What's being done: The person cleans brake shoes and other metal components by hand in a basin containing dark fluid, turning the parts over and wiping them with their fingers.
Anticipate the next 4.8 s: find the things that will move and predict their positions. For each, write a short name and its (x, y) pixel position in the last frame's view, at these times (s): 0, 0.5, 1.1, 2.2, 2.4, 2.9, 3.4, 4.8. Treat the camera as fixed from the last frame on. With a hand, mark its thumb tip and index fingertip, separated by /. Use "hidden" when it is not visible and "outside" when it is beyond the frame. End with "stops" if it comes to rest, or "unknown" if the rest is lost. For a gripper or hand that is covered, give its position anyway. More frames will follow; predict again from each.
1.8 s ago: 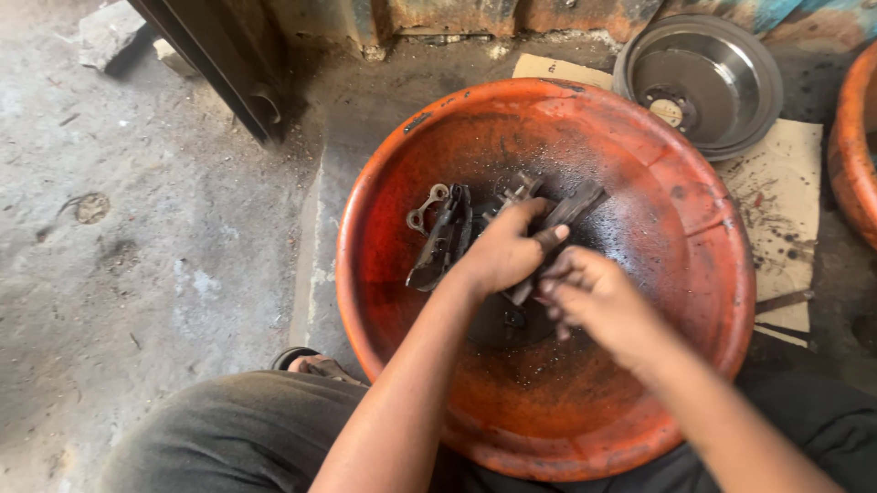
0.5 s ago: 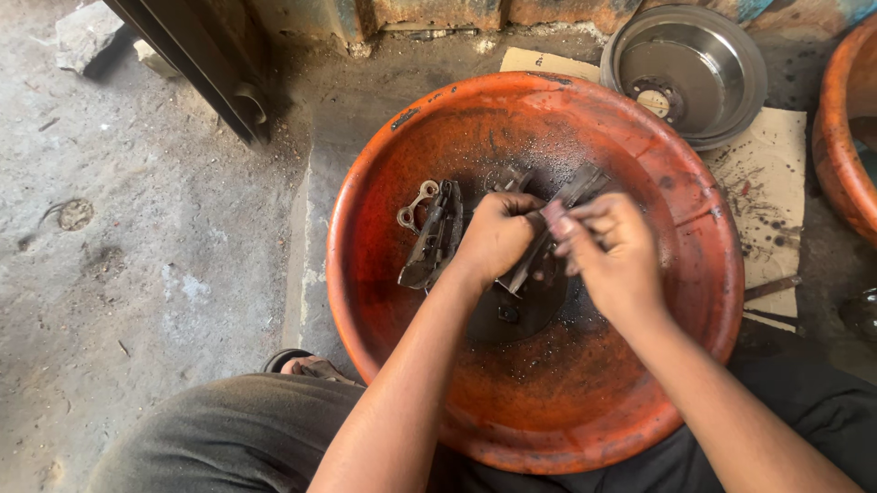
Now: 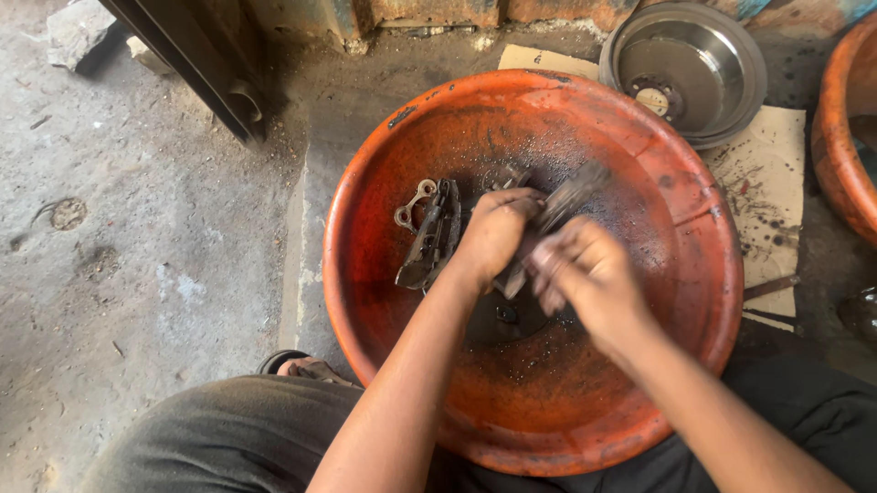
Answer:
small reddish sandpaper piece: (537, 257) (547, 236) (561, 202) (504, 380) (546, 277) (556, 241) (569, 200) (536, 276)
left hand: (531, 205)/(552, 213) (528, 202)/(546, 205) (522, 210)/(541, 211) (521, 198)/(541, 194) (533, 202)/(550, 203) (543, 208)/(561, 206) (535, 218)/(554, 218) (535, 205)/(548, 205)
right hand: (542, 253)/(549, 251) (589, 246)/(590, 239) (586, 204)/(594, 203) (519, 354)/(531, 357) (571, 287)/(569, 285) (587, 234)/(597, 238) (581, 205)/(593, 214) (553, 268)/(546, 259)

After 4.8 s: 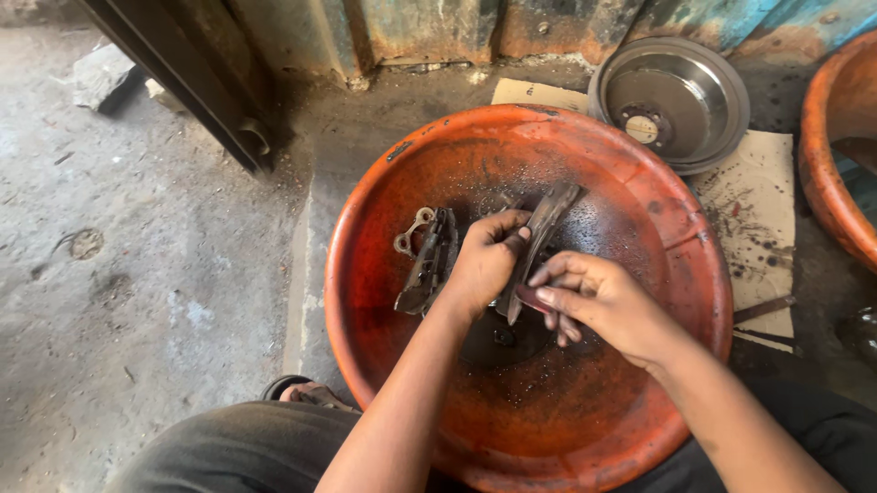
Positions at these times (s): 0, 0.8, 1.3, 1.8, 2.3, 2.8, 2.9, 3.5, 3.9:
small reddish sandpaper piece: (529, 297) (588, 228) (555, 251) (571, 245) (588, 229) (626, 216) (629, 217) (594, 214) hidden
left hand: (527, 228)/(540, 228) (524, 229)/(539, 234) (527, 241)/(539, 243) (527, 248)/(540, 251) (530, 253)/(532, 255) (519, 241)/(529, 245) (519, 239)/(529, 243) (529, 249)/(538, 256) (527, 244)/(540, 252)
right hand: (545, 289)/(539, 281) (604, 237)/(599, 224) (568, 252)/(569, 245) (580, 240)/(588, 236) (598, 231)/(598, 220) (636, 227)/(640, 214) (641, 225)/(640, 212) (601, 229)/(601, 225) (584, 248)/(569, 243)

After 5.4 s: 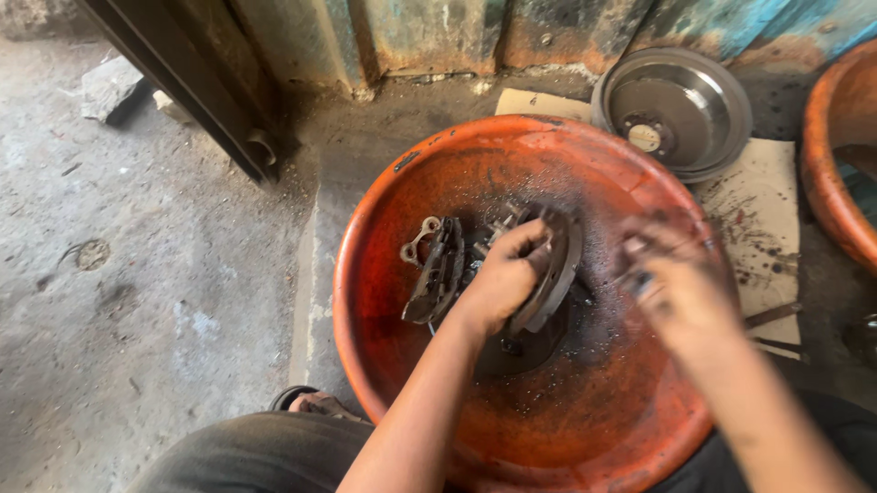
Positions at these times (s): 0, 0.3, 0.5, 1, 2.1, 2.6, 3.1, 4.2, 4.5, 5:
curved metal brake shoe: (559, 270) (557, 254) (566, 261) (575, 255) (639, 259) (626, 283) (641, 264) (618, 269) (608, 289) (570, 281)
left hand: (551, 248)/(563, 245) (528, 228)/(560, 217) (528, 217)/(568, 187) (546, 230)/(554, 191) outside outside outside outside/(209, 486) outside (543, 263)/(567, 270)
right hand: (633, 247)/(628, 227) (577, 286)/(578, 249) (572, 292)/(565, 264) (628, 263)/(620, 260) (714, 274)/(702, 273) (695, 291)/(684, 293) (718, 283)/(700, 281) (687, 281)/(671, 280) (678, 303)/(661, 299) (606, 289)/(589, 286)

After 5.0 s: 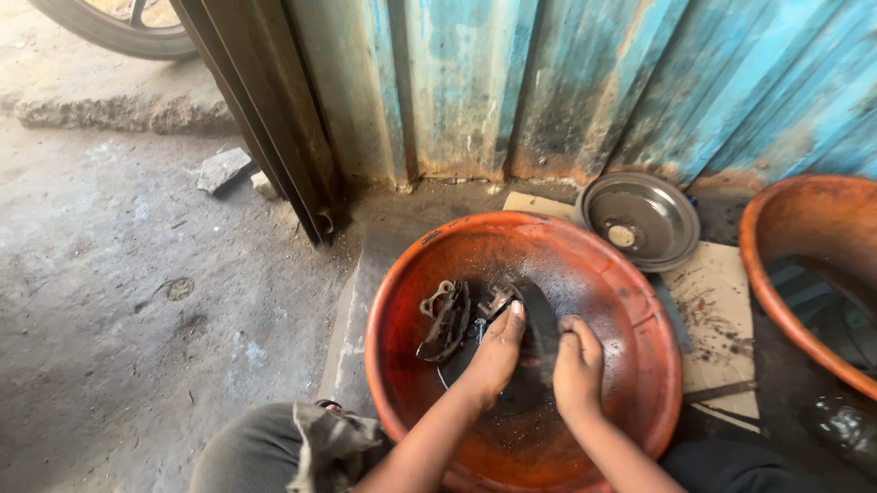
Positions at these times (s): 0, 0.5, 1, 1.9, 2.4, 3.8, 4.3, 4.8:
curved metal brake shoe: (540, 326) (515, 336) (523, 344) (520, 344) (520, 339) (519, 338) (527, 338) (532, 352)
small reddish sandpaper piece: hidden (602, 307) (548, 310) (525, 324) (511, 333) (519, 328) (532, 322) (546, 316)
left hand: (517, 306)/(539, 319) (500, 304)/(537, 326) (507, 310)/(535, 336) (502, 305)/(538, 318) (501, 300)/(527, 298) (509, 307)/(526, 285) (513, 313)/(523, 288) (521, 326)/(534, 301)
right hand: (569, 336)/(556, 333) (595, 310)/(614, 278) (561, 318)/(554, 293) (545, 352)/(526, 323) (527, 361)/(523, 330) (522, 367)/(532, 347) (550, 357)/(542, 334) (559, 334)/(559, 326)

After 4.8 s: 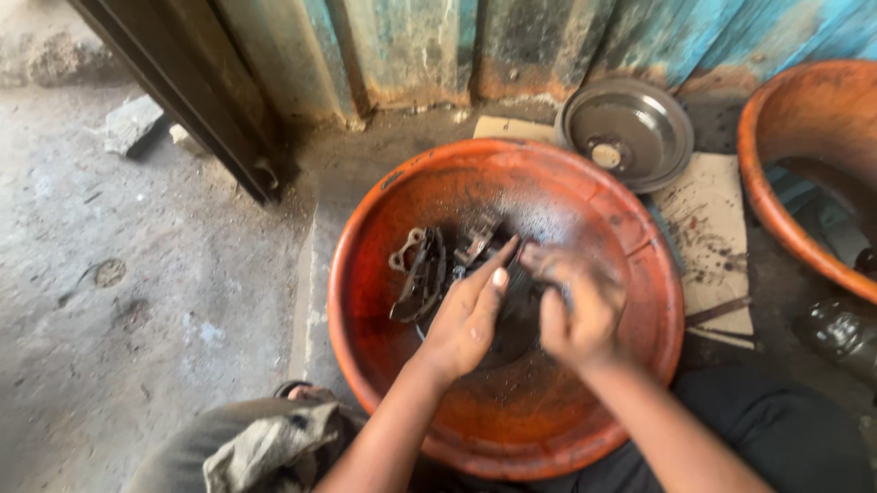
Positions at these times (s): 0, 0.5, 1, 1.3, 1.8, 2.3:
curved metal brake shoe: (518, 299) (528, 287) (546, 285) (543, 281) (538, 287) (536, 279)
small reddish sandpaper piece: (532, 256) (553, 237) (554, 243) (554, 246) (555, 252) (567, 229)
left hand: (502, 271)/(514, 239) (512, 272)/(526, 247) (531, 291)/(543, 243) (529, 286)/(537, 238) (523, 280)/(525, 234) (517, 271)/(527, 239)
right hand: (548, 276)/(547, 266) (548, 251)/(560, 219) (563, 245)/(554, 214) (557, 257)/(559, 203) (547, 267)/(572, 192) (565, 246)/(565, 208)

